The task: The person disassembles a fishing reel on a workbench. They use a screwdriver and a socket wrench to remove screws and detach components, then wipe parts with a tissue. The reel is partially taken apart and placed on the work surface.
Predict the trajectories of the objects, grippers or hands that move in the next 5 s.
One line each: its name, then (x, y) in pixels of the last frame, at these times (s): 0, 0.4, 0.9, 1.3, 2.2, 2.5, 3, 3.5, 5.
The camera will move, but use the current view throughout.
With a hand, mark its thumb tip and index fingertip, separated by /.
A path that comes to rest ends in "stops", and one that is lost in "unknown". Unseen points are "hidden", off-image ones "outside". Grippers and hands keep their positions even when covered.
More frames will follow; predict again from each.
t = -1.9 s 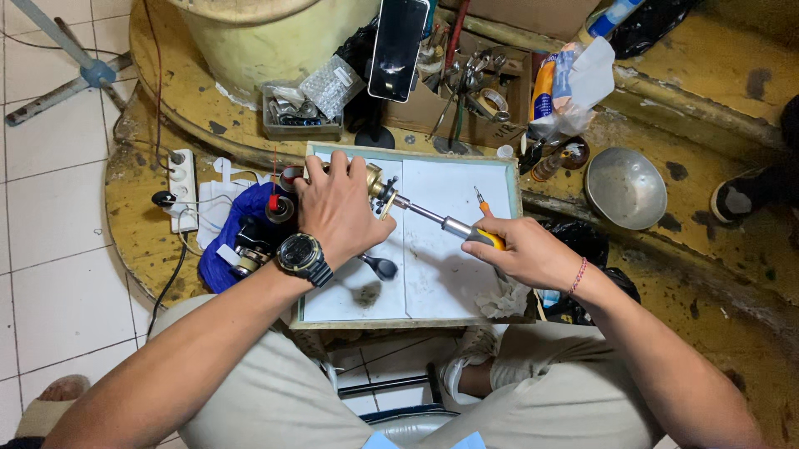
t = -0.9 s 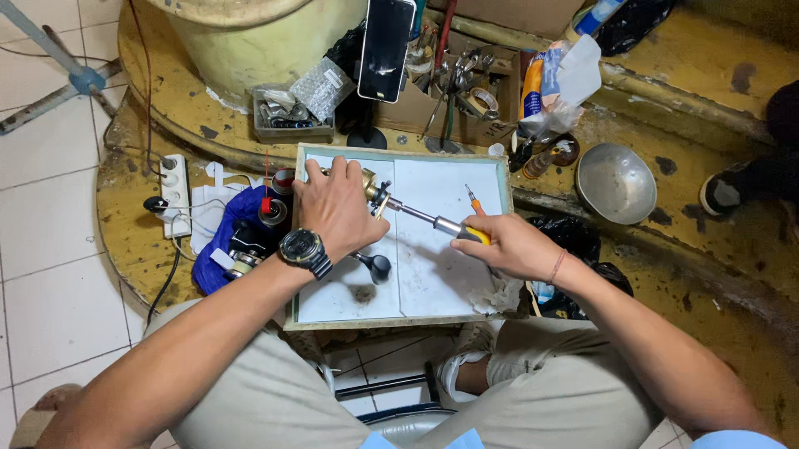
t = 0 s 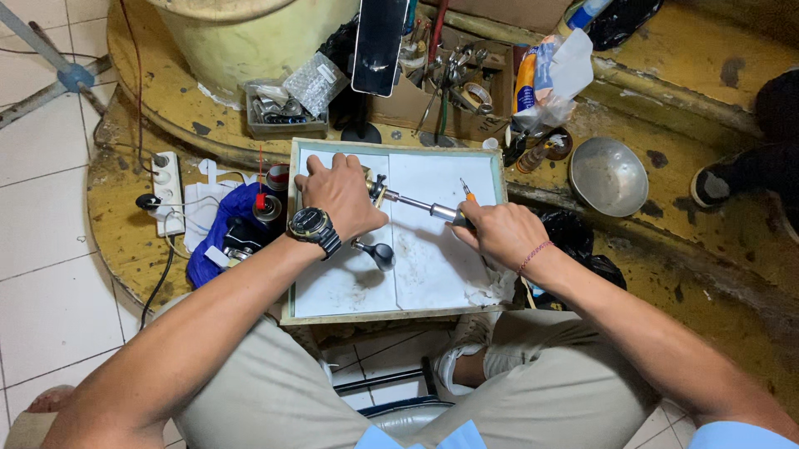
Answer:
right hand: (456, 228)/(469, 219) (457, 228)/(470, 217) (449, 228)/(474, 219) (451, 238)/(472, 235) (462, 227)/(468, 210) (459, 231)/(465, 206) (455, 229)/(460, 199) (461, 222)/(466, 215) (458, 216)/(459, 217)

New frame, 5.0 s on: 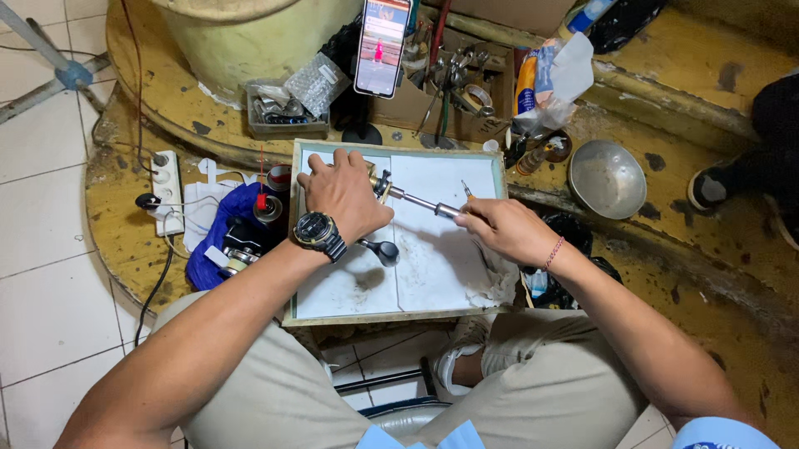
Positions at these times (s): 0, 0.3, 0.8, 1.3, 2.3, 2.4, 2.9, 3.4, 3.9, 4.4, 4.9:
gold fishing reel with black crank knob: (366, 181) (367, 181) (366, 181) (361, 175) (379, 196) stops
socket wrench with yellow and black handle: (452, 213) (453, 215) (455, 212) (510, 168) (503, 262) stops
small metal nut: hidden hidden hidden (386, 180) (404, 207) (407, 206) (403, 204) (401, 198) (401, 198) (402, 198) hidden
left hand: (383, 204)/(356, 177) (381, 205)/(355, 178) (382, 205)/(355, 178) (377, 198)/(345, 169) (389, 223)/(365, 195) (391, 222)/(370, 195) (396, 217)/(366, 193) (402, 218)/(363, 193) (402, 217)/(367, 193) (407, 216)/(364, 190) (414, 220)/(372, 196)
right hand: (461, 219)/(462, 220) (460, 222)/(469, 220) (460, 214)/(460, 209) (519, 179)/(511, 180) (463, 214)/(462, 213) (431, 206)/(427, 205) (406, 208)/(407, 203) (408, 197)/(407, 201) (408, 191)/(413, 207) (407, 205)/(404, 195) (408, 199)/(419, 207)

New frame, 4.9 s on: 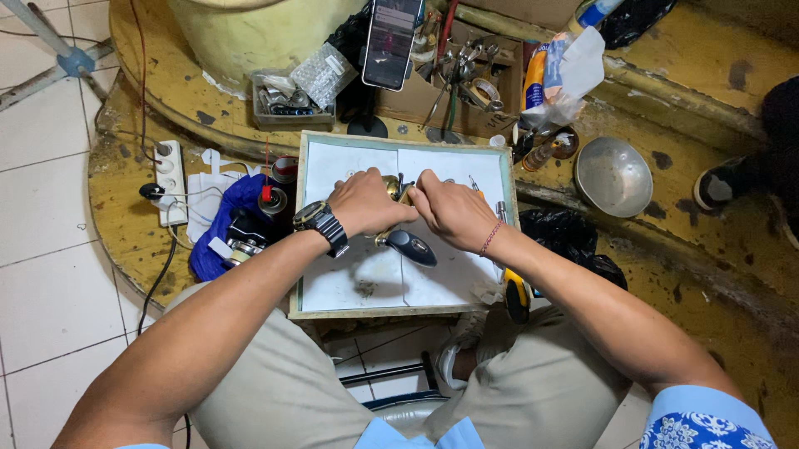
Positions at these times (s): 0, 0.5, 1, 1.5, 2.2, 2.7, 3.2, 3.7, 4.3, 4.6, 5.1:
gold fishing reel with black crank knob: (388, 193) (388, 193) (391, 198) (402, 253) (387, 223) (386, 193) (404, 203) (409, 208) (409, 211) stops
left hand: (422, 215)/(379, 190) (422, 216)/(379, 187) (429, 228)/(383, 196) (430, 284)/(404, 259) (418, 245)/(390, 228) (420, 200)/(382, 195) (419, 233)/(394, 209) (424, 223)/(420, 174) (427, 212)/(422, 184) stops
right hand: (416, 194)/(427, 202) (416, 198)/(410, 188) (418, 176)/(429, 191) (371, 180)/(368, 171) (409, 168)/(407, 169) (437, 207)/(406, 190) (427, 227)/(423, 188) (432, 225)/(429, 191) (431, 229)/(432, 193) stops

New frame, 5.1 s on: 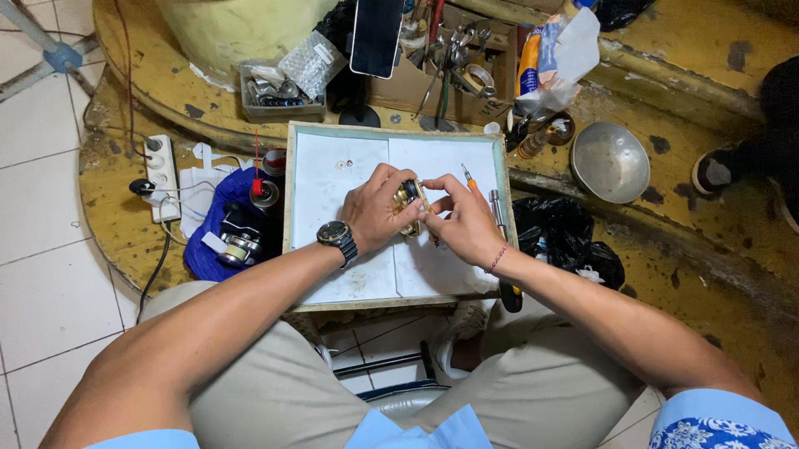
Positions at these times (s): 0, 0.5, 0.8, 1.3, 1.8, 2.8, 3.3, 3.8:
left hand: (421, 202)/(413, 176) (399, 236)/(418, 174) (404, 228)/(421, 170) (394, 228)/(419, 166) (388, 224)/(417, 160) (384, 242)/(403, 187) (385, 238)/(394, 187) (384, 238)/(392, 187)
right hand: (423, 220)/(422, 187) (427, 217)/(426, 186) (425, 224)/(430, 182) (428, 221)/(427, 180) (431, 221)/(430, 177) (407, 209)/(403, 190) (406, 229)/(410, 178) (410, 228)/(416, 222)

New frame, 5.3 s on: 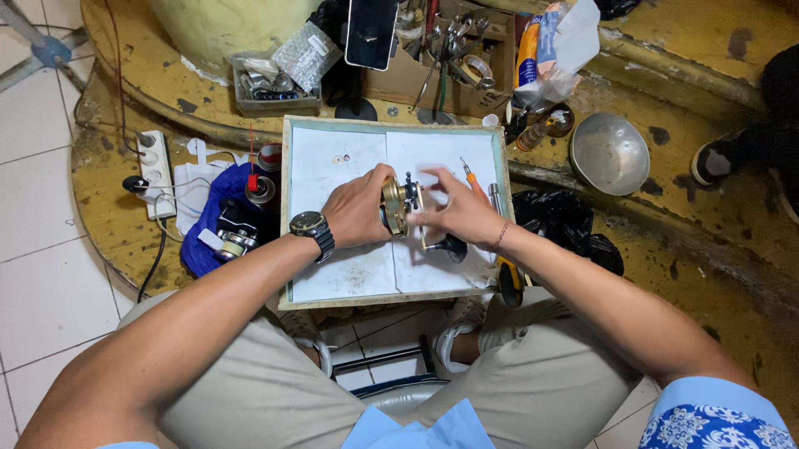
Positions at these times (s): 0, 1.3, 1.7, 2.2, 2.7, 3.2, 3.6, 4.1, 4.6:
gold fishing reel with black crank knob: (393, 206) (388, 230) (367, 193) (374, 206) (382, 204) (382, 197) stops
left hand: (383, 232)/(393, 184) (366, 261)/(402, 210) (351, 226)/(378, 170) (358, 234)/(382, 183) (380, 238)/(393, 179) (404, 228)/(383, 177) stops
right hand: (403, 222)/(414, 175) (429, 159)/(433, 136) (405, 207)/(403, 210) (394, 250)/(396, 246) (395, 247)/(394, 240) (399, 187)/(398, 174) (390, 181)/(391, 178) (383, 169)/(386, 176) (391, 167)/(392, 183)

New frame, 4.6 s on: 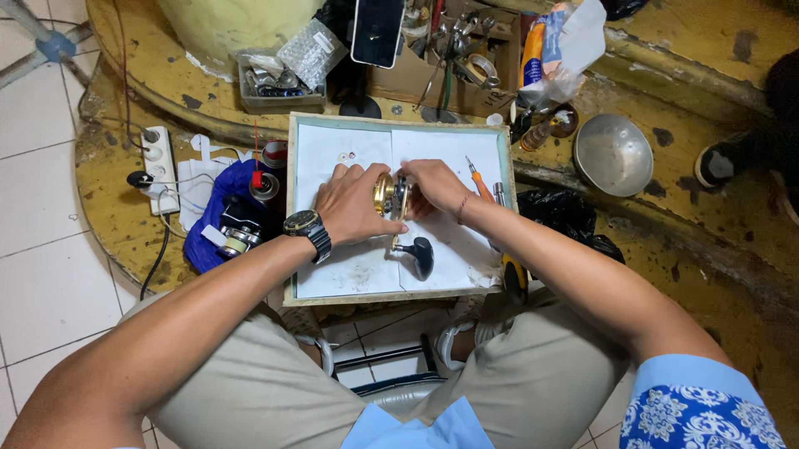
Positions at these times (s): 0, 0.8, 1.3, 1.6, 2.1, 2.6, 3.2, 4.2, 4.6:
right hand: (396, 165)/(397, 181) (400, 174)/(400, 179) (398, 178)/(399, 179) (397, 171)/(399, 183) (401, 174)/(400, 188) (399, 179)/(402, 181) (402, 174)/(402, 181) (398, 180)/(399, 179) (398, 166)/(409, 210)

